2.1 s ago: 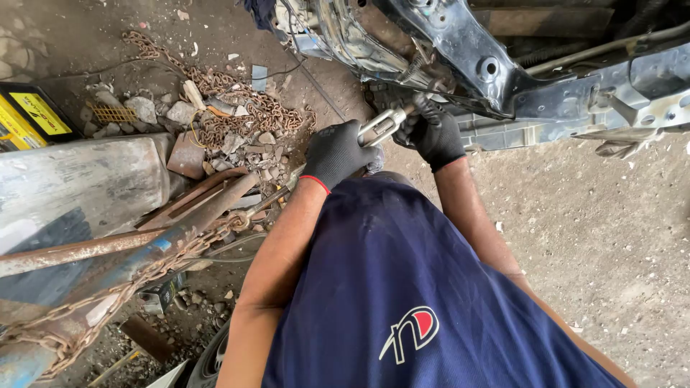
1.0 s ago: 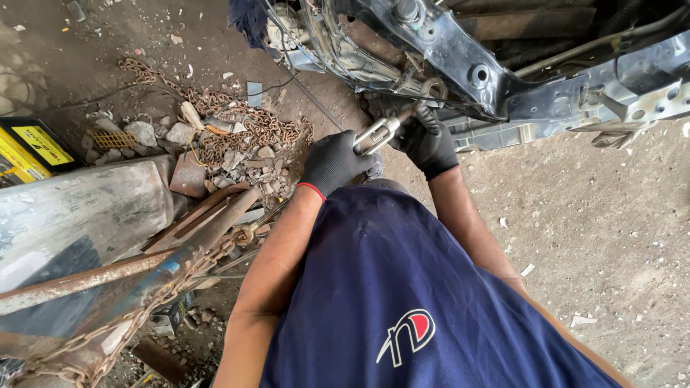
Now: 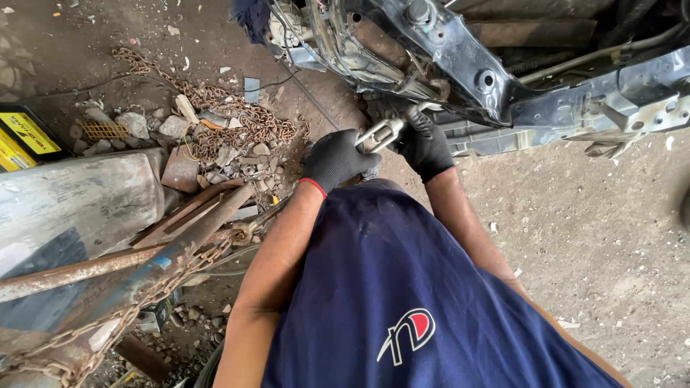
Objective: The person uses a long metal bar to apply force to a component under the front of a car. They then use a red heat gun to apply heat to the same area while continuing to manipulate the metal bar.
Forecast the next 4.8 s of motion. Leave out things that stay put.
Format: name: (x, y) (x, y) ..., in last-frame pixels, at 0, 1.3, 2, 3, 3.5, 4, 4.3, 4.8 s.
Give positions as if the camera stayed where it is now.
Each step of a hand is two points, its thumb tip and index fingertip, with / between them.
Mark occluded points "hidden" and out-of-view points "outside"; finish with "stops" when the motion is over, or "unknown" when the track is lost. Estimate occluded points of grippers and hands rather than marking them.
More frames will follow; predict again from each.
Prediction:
left hand: (377, 160)/(358, 150) (372, 161)/(355, 153) (371, 159)/(355, 148) (369, 160)/(357, 151) (364, 156)/(353, 153) stops
right hand: (415, 108)/(406, 115) (408, 114)/(402, 115) (405, 98)/(393, 105) (409, 110)/(393, 115) (397, 114)/(390, 122) (399, 108)/(393, 125) (398, 98)/(384, 95) (406, 111)/(395, 108)

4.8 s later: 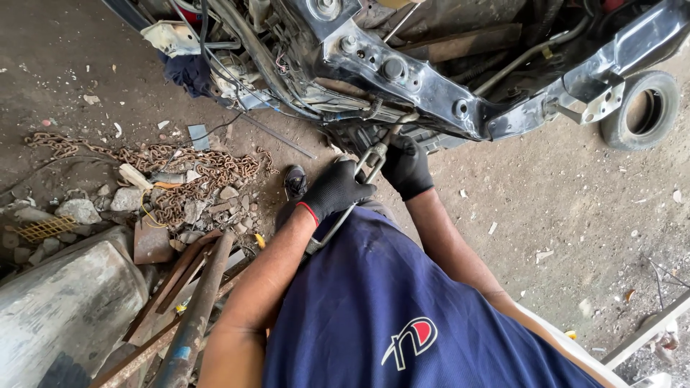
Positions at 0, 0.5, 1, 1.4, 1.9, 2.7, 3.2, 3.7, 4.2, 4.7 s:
left hand: (372, 190)/(357, 184) (371, 190)/(355, 176) (372, 189)/(356, 170) (370, 187)/(356, 175) stops

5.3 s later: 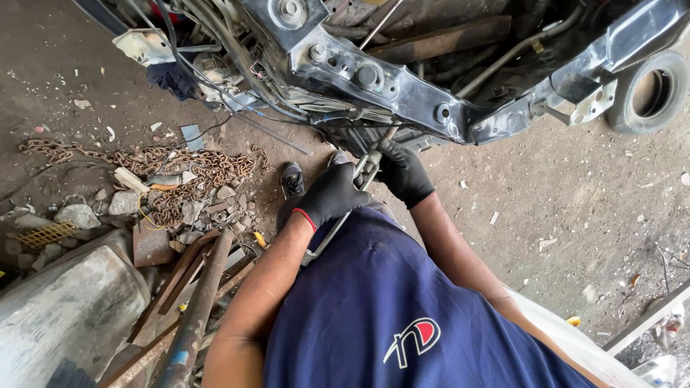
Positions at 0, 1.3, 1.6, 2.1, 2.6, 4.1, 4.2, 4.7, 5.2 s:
left hand: (369, 199)/(352, 189) (369, 199)/(353, 187) (367, 199)/(353, 189) (371, 200)/(359, 186) (370, 196)/(357, 175) (381, 199)/(363, 179) (383, 198)/(366, 176) (372, 180)/(365, 168) (373, 164)/(367, 181)
right hand: (381, 148)/(372, 149) (392, 138)/(374, 143) (381, 146)/(374, 151) (391, 143)/(375, 139) (389, 133)/(370, 130) (381, 158)/(377, 146) (379, 162)/(377, 150) (379, 155)/(376, 144) (371, 156)/(367, 147)

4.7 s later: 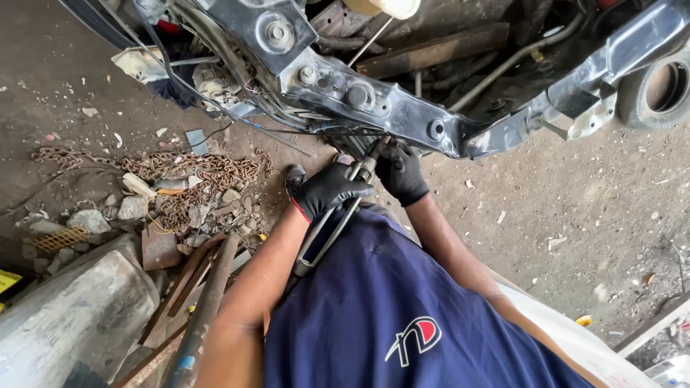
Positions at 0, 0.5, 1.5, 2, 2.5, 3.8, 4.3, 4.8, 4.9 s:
long metal turnbuckle with hook ends: (335, 212) (333, 211) (325, 203) (328, 200) (333, 199) (340, 199) (353, 196) (340, 200) (342, 186)
left hand: (370, 187)/(363, 174) (371, 171)/(366, 186) (361, 175)/(348, 161) (364, 167)/(353, 155) (364, 170)/(354, 160) (396, 162)/(384, 132) (408, 155)/(408, 128) (416, 130)/(416, 122) (416, 122)/(416, 114)
right hand: (378, 159)/(374, 149) (371, 160)/(366, 150) (361, 157)/(357, 130) (357, 152)/(355, 133) (362, 150)/(354, 140) (406, 201)/(396, 202) (464, 199)/(461, 192) (525, 133)/(542, 119) (524, 125)/(543, 108)

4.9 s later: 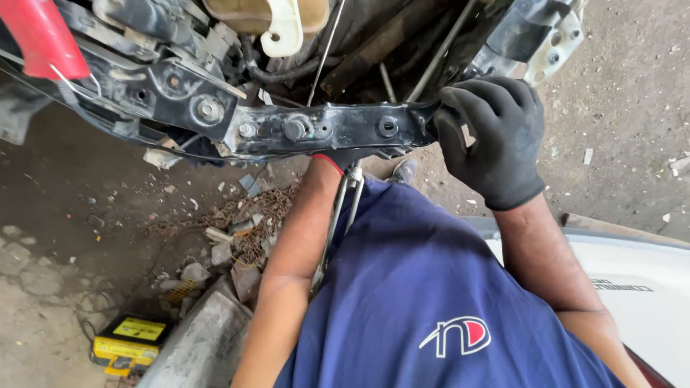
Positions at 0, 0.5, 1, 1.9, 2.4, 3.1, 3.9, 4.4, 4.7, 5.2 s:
long metal turnbuckle with hook ends: (345, 210) (342, 220) (335, 236) (324, 242) (325, 235) (339, 245) (353, 254) (337, 241) (319, 235) (317, 229)
left hand: (390, 124)/(388, 116) (383, 116)/(382, 107) (361, 134)/(362, 124) (364, 132)/(366, 117) (380, 122)/(377, 117) (374, 115)/(369, 105) (377, 154)/(362, 143) (344, 271)/(315, 275) (326, 266)/(308, 269) (318, 262)/(313, 262)
right hand: (439, 113)/(447, 90) (433, 79)/(440, 60) (444, 67)/(452, 59) (437, 71)/(445, 64) (438, 64)/(445, 57) (454, 97)/(466, 80) (493, 132)/(495, 119) (380, 202)/(372, 206) (332, 159)/(329, 172) (325, 149)/(325, 153)

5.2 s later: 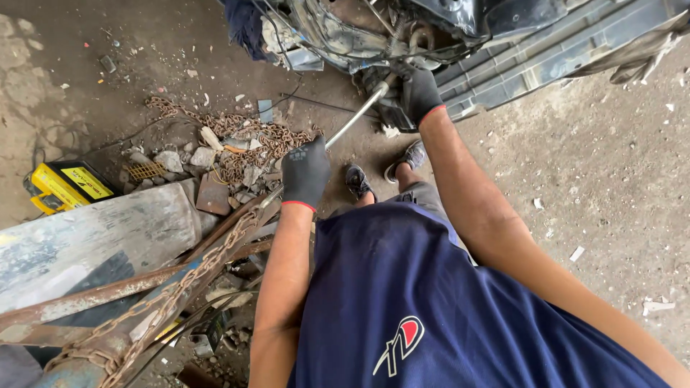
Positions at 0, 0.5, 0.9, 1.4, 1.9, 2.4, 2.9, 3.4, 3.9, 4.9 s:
long metal turnbuckle with hook ends: (343, 129) (351, 124) (354, 125) (349, 121) (347, 126) (356, 129) (354, 117) (338, 132) (320, 151) (320, 158)
left hand: (326, 156)/(322, 152) (342, 137)/(319, 154) (366, 154)/(326, 121) (339, 152)/(326, 139) (347, 146)/(348, 156) (339, 143)/(336, 128) (361, 140)/(335, 133) (334, 147)/(328, 136) (296, 195)/(267, 171) (265, 213)/(249, 215)
right hand: (395, 62)/(392, 67) (395, 60)/(390, 65) (397, 67)/(392, 70) (395, 67)/(395, 62) (377, 86)/(371, 87) (371, 98)/(365, 100) (372, 86)/(372, 102) (351, 125)/(367, 90) (336, 127)/(337, 114) (352, 144)/(334, 131)

